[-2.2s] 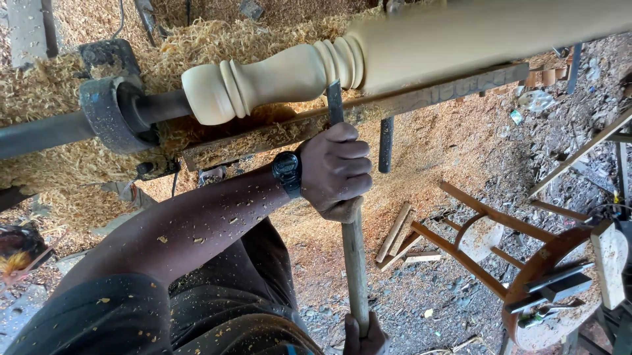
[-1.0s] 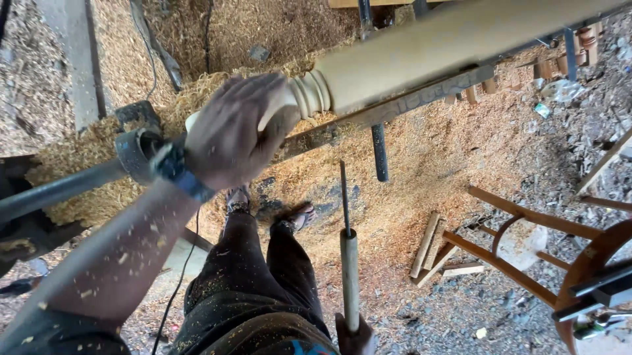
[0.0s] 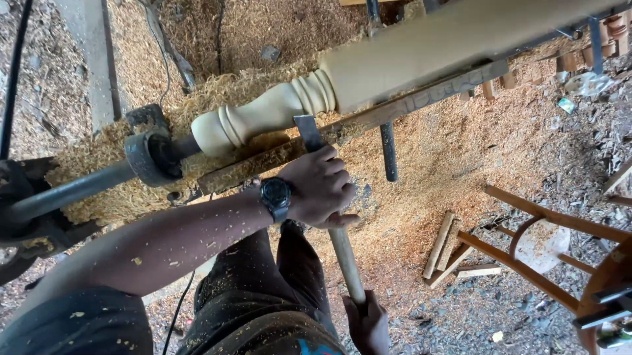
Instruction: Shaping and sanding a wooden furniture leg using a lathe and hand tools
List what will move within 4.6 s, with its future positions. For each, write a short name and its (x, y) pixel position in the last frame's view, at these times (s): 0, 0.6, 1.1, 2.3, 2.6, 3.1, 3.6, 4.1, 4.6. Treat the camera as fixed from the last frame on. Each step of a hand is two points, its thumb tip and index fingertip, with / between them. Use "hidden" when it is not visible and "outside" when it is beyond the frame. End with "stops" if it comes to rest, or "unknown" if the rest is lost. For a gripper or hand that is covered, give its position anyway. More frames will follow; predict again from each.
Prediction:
left hand: (356, 228)/(328, 197) (345, 202)/(333, 190) (348, 209)/(333, 187) (349, 208)/(326, 197) (359, 208)/(334, 190) (356, 203)/(335, 186) (360, 206)/(333, 187) (357, 199)/(333, 188) (361, 203)/(333, 188)
right hand: (347, 299)/(355, 303) (350, 300)/(363, 308) (348, 301)/(361, 311) (349, 307)/(356, 316) (351, 303)/(364, 313) (354, 306)/(363, 313) (355, 307)/(363, 316) (358, 312)/(364, 320) (366, 315)/(373, 327)

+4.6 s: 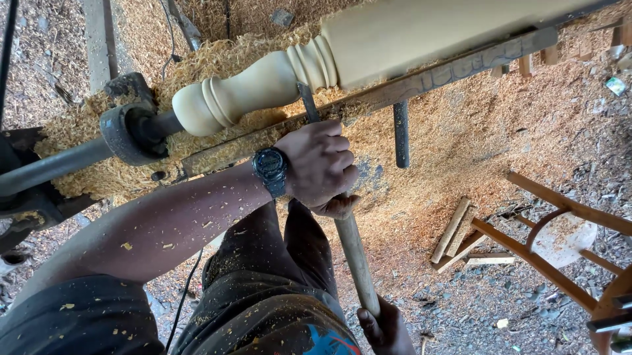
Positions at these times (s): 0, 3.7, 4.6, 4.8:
long wooden-handled flat chisel: (347, 227) outside hidden hidden
left hand: (357, 197)/(326, 177) outside/(283, 10) (240, 96)/(216, 70) (162, 122)/(170, 77)
right hand: (360, 309)/(366, 320) (626, 325)/(609, 332) (375, 143)/(389, 122) (353, 120)/(361, 115)

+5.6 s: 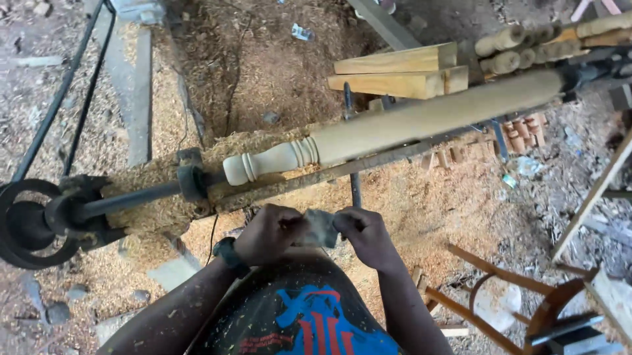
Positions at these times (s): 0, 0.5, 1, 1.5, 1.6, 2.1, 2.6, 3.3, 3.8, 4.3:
piece of sandpaper: (320, 228) (298, 210) (277, 205) (258, 155) (252, 150) (260, 155) stops
left hand: (307, 229)/(308, 225) (202, 195)/(217, 210) (255, 198)/(262, 202) (235, 129)/(239, 153) (239, 132)/(241, 158) (249, 138)/(245, 151) (255, 140)/(240, 149) (248, 146)/(248, 147) (257, 146)/(240, 156) (251, 149)/(243, 156)
right hand: (337, 221)/(332, 219) (310, 213)/(309, 213) (291, 214)/(276, 212) (275, 165)/(269, 155) (261, 163)/(249, 152) (271, 171)/(262, 176) (270, 167)/(264, 175) (279, 171)/(271, 176) (273, 169)/(270, 175) (273, 173)/(267, 173)

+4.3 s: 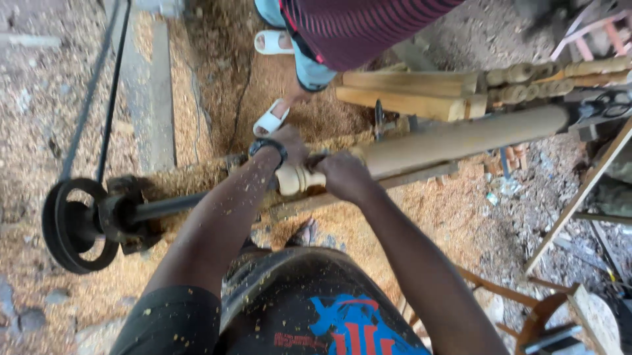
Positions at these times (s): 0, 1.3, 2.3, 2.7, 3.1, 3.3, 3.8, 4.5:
left hand: (297, 155)/(289, 161) (303, 149)/(295, 151) (312, 150)/(300, 147) (294, 153)/(295, 155) (298, 153)/(295, 155) (302, 152)/(295, 155) (301, 153)/(294, 158) (294, 151)/(296, 150)
right hand: (331, 181)/(322, 180) (313, 188)/(315, 181) (331, 179)/(312, 164) (322, 189)/(303, 174) (316, 191)/(303, 174) (310, 192)/(301, 173) (323, 190)/(305, 177) (315, 191)/(309, 176)

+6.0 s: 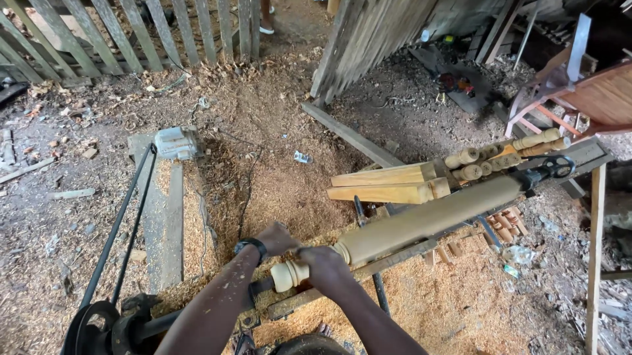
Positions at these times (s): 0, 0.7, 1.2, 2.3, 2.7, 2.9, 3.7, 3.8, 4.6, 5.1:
piece of sandpaper: (299, 250) (314, 285) (307, 260) (302, 263) (302, 260) stops
left hand: (298, 248)/(287, 248) (310, 277)/(297, 287) (296, 263)/(301, 261) (284, 254)/(299, 258) (289, 262)/(297, 262) (289, 261)/(296, 262) (289, 260)/(297, 261) (287, 260)/(295, 262) (287, 260)/(293, 255) (290, 260)/(297, 260)
right hand: (312, 277)/(300, 266) (309, 303)/(308, 288) (307, 276)/(307, 271) (306, 275)/(303, 273) (308, 279)/(301, 270) (308, 277)/(301, 270) (308, 275)/(303, 276) (305, 271)/(303, 272) (303, 277)/(300, 275) (312, 279)/(310, 274)

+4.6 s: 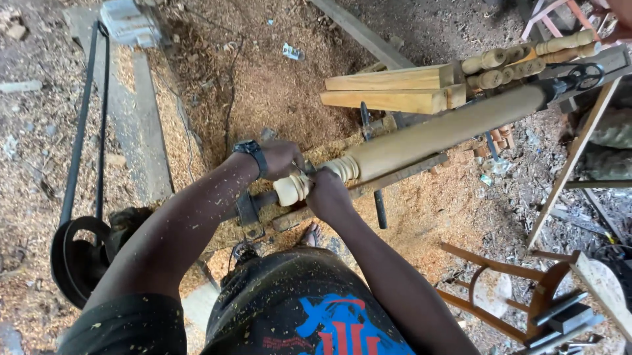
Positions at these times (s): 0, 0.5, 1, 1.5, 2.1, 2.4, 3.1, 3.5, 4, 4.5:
piece of sandpaper: (307, 169) (310, 167) (309, 171) (307, 171) (312, 165) (314, 162) (302, 171) (299, 179) (294, 178) (291, 168)
left hand: (296, 172)/(301, 166) (299, 171)/(306, 171) (300, 174)/(302, 172) (299, 173)/(300, 173) (298, 170)/(305, 167) (306, 173)/(310, 171) (294, 181)/(295, 168) (291, 174)/(295, 171) (280, 163)/(289, 175) (277, 164)/(285, 164)
right hand: (313, 189)/(308, 186) (321, 191)/(319, 186) (312, 192)/(310, 187) (310, 187)/(312, 188) (319, 183)/(317, 181) (321, 177)/(321, 179) (299, 189)/(309, 195) (295, 192)/(305, 200) (294, 188)/(302, 193) (290, 180)/(298, 186)

